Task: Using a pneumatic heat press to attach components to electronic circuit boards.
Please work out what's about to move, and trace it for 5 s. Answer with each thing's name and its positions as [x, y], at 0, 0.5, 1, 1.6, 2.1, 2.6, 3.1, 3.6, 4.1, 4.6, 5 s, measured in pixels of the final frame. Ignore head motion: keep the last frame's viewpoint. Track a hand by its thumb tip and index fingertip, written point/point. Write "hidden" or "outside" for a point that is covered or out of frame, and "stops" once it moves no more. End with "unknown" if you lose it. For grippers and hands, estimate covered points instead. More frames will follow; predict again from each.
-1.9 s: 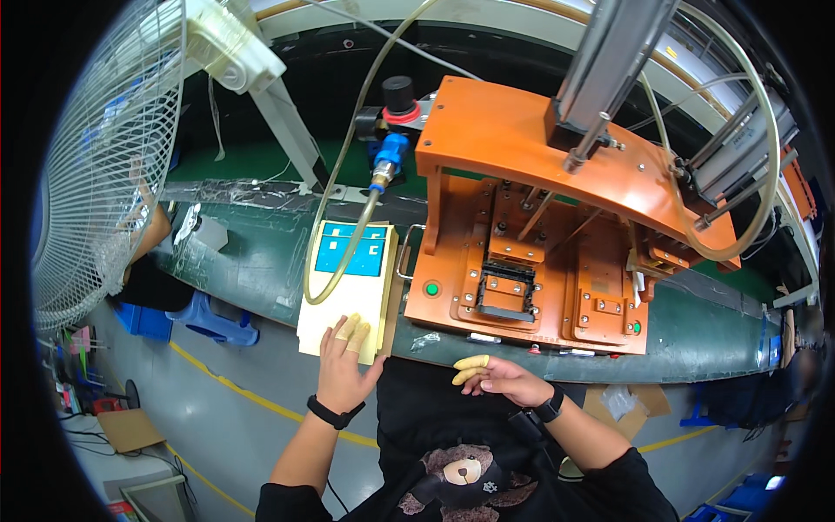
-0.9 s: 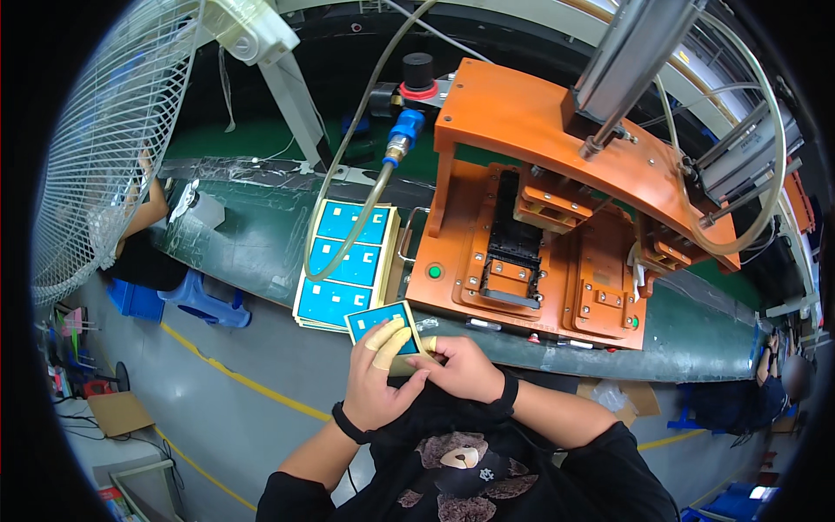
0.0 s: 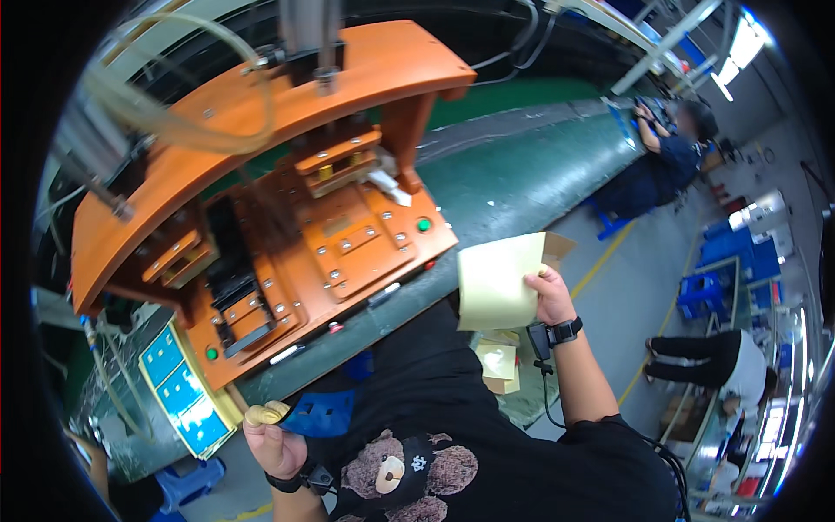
yellow backing sheet: [500, 281] [501, 358] [501, 358] [501, 358] [501, 358] [501, 358] [501, 358] [501, 358] [501, 358] hidden hidden
blue adhesive film: [320, 414] [339, 381] [299, 383] [242, 338] [237, 302] [236, 284] [234, 278] stops
black plastic phone frame: [236, 290] [236, 290] [233, 288] [443, 250] [462, 146] hidden hidden hidden hidden hidden hidden
left hand: [270, 429]/[271, 416] [300, 390]/[299, 368] [291, 399]/[284, 376] [204, 333]/[200, 310] [200, 277]/[190, 255] [199, 259]/[193, 235] [208, 248]/[203, 223] [214, 248]/[209, 224] [222, 295]/[215, 278] [234, 383]/[220, 359] [238, 394]/[218, 382]
right hand: [526, 277]/[519, 268] [540, 327]/[540, 330] [287, 341]/[265, 307] [538, 217]/[508, 204] [498, 168]/[485, 166] [438, 140]/[434, 145] [444, 142]/[438, 143] [445, 142]/[440, 142] [449, 145]/[443, 142] [458, 156]/[452, 157] [468, 207]/[455, 197]

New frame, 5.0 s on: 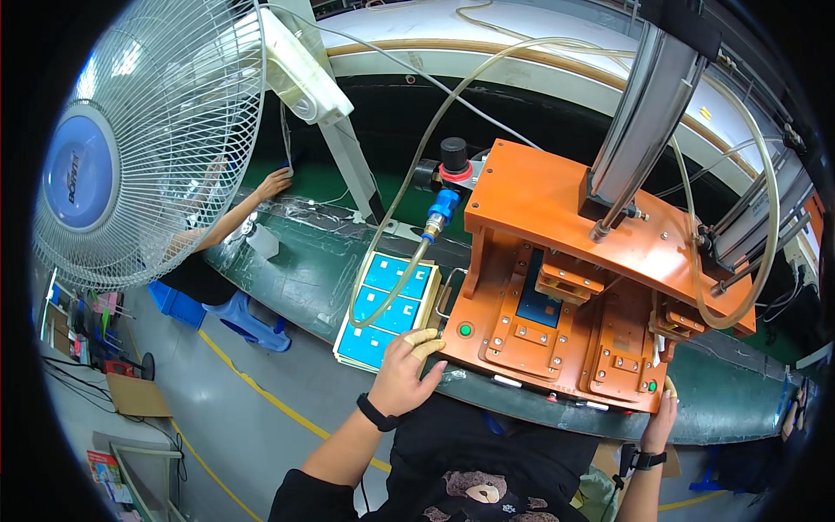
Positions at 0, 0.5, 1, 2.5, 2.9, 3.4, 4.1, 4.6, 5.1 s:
left hand: [442, 365]/[441, 344] [450, 338]/[447, 319] [435, 332]/[431, 309] [421, 330]/[429, 311] [434, 334]/[439, 308] [432, 333]/[438, 308] [538, 436]/[543, 419] [538, 426]/[542, 422] [507, 416]/[519, 377]
right hand: [669, 391]/[666, 377] [657, 392]/[658, 375] [653, 395]/[656, 376] [647, 395]/[653, 376] [655, 395]/[658, 374] [662, 396]/[663, 377] [660, 412]/[600, 366] [640, 427]/[574, 371] [631, 415]/[560, 376]

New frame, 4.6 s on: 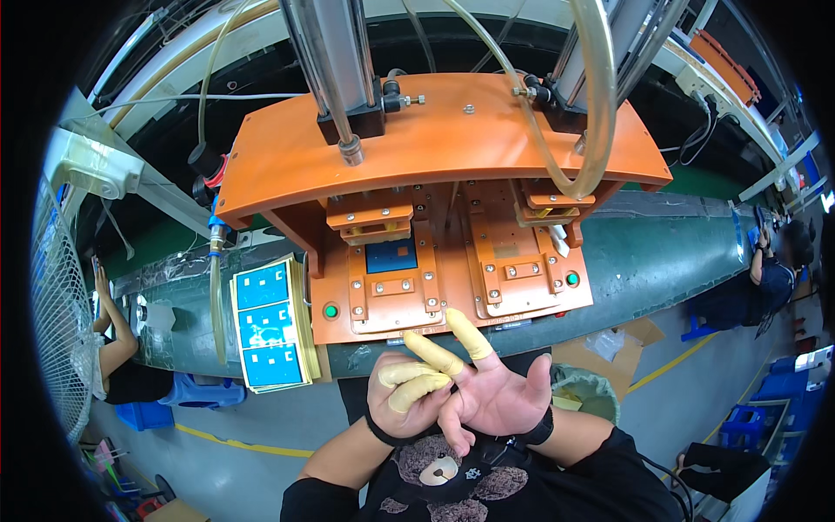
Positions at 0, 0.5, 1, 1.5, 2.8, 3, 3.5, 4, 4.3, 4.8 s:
black plastic phone frame: hidden hidden hidden hidden hidden [589, 171] [583, 159] [640, 262] [608, 312] [458, 331]
left hand: [449, 379]/[441, 379] [382, 396]/[386, 344] [311, 392]/[389, 372] [459, 420]/[458, 399] [296, 319]/[296, 300] [292, 324]/[292, 304] [295, 326]/[296, 307] [298, 317]/[298, 298] [324, 343]/[304, 314] [447, 420]/[449, 370]
right hand: [559, 347]/[450, 311] [546, 333]/[437, 321] [535, 355]/[409, 371] [506, 354]/[421, 406] [611, 206]/[610, 202] [587, 183]/[606, 171] [575, 169]/[594, 149] [654, 304]/[676, 282] [601, 398]/[579, 346] [491, 413]/[430, 380]

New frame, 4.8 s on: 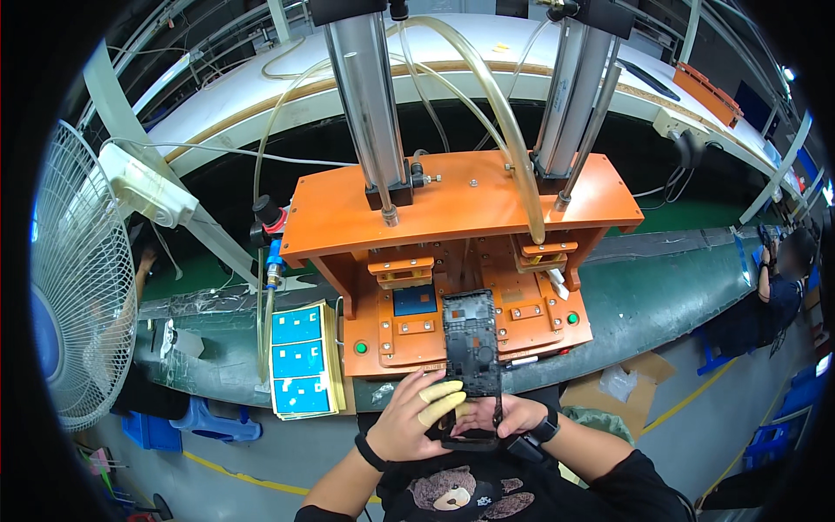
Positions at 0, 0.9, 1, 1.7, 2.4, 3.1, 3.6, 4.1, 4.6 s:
blue adhesive film: [414, 299] hidden hidden hidden hidden hidden hidden hidden [617, 319]
black plastic phone frame: [471, 363] [417, 311] [418, 310] [413, 313] [413, 313] [413, 313] [413, 313] [413, 309] [626, 318]
blue adhesive film: [301, 395] [301, 395] [301, 395] [301, 395] [315, 404] [285, 403] [259, 408] [381, 400] [410, 335]
left hand: [461, 444]/[463, 396] [403, 358]/[413, 314] [405, 360]/[413, 314] [377, 389]/[369, 360] [361, 426]/[342, 399] [261, 386]/[260, 382] [223, 419]/[230, 404] [338, 388]/[353, 377] [381, 307]/[381, 296]
right hand: [500, 435]/[447, 410] [491, 420]/[468, 395] [490, 420]/[467, 395] [457, 426]/[434, 402] [358, 417]/[358, 421] [363, 407]/[360, 412] [398, 420]/[391, 411] [436, 352]/[429, 337] [674, 312]/[663, 295]

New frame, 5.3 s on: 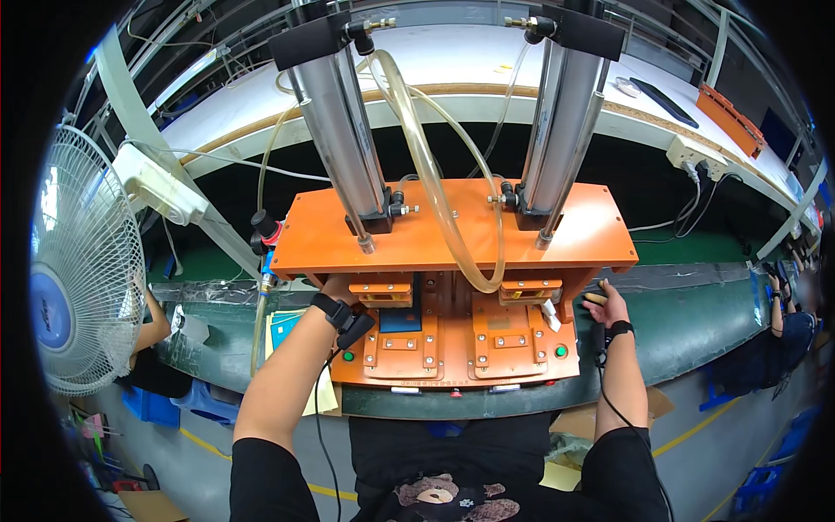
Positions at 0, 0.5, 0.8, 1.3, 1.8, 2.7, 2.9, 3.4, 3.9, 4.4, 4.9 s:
yellow backing sheet with blue films: [280, 346] [280, 346] [280, 346] [280, 346] [280, 346] [280, 346] [280, 346] [280, 346] [293, 357] stops
left hand: [388, 268]/[387, 249] [389, 275]/[389, 256] [388, 277]/[389, 259] [363, 334]/[383, 326] [365, 355]/[369, 340] [349, 357]/[337, 325] [334, 361]/[327, 343] [340, 383]/[325, 358] [336, 415]/[316, 379] [342, 372]/[323, 352] [336, 358]/[336, 342]
right hand: [608, 280]/[599, 284] [604, 289]/[597, 291] [600, 289]/[596, 291] [601, 290]/[597, 291] [594, 322]/[589, 319] [579, 353]/[577, 335] [581, 355]/[578, 336] [584, 357]/[582, 336] [586, 356]/[582, 336] [582, 356]/[580, 336] [576, 356]/[576, 335]

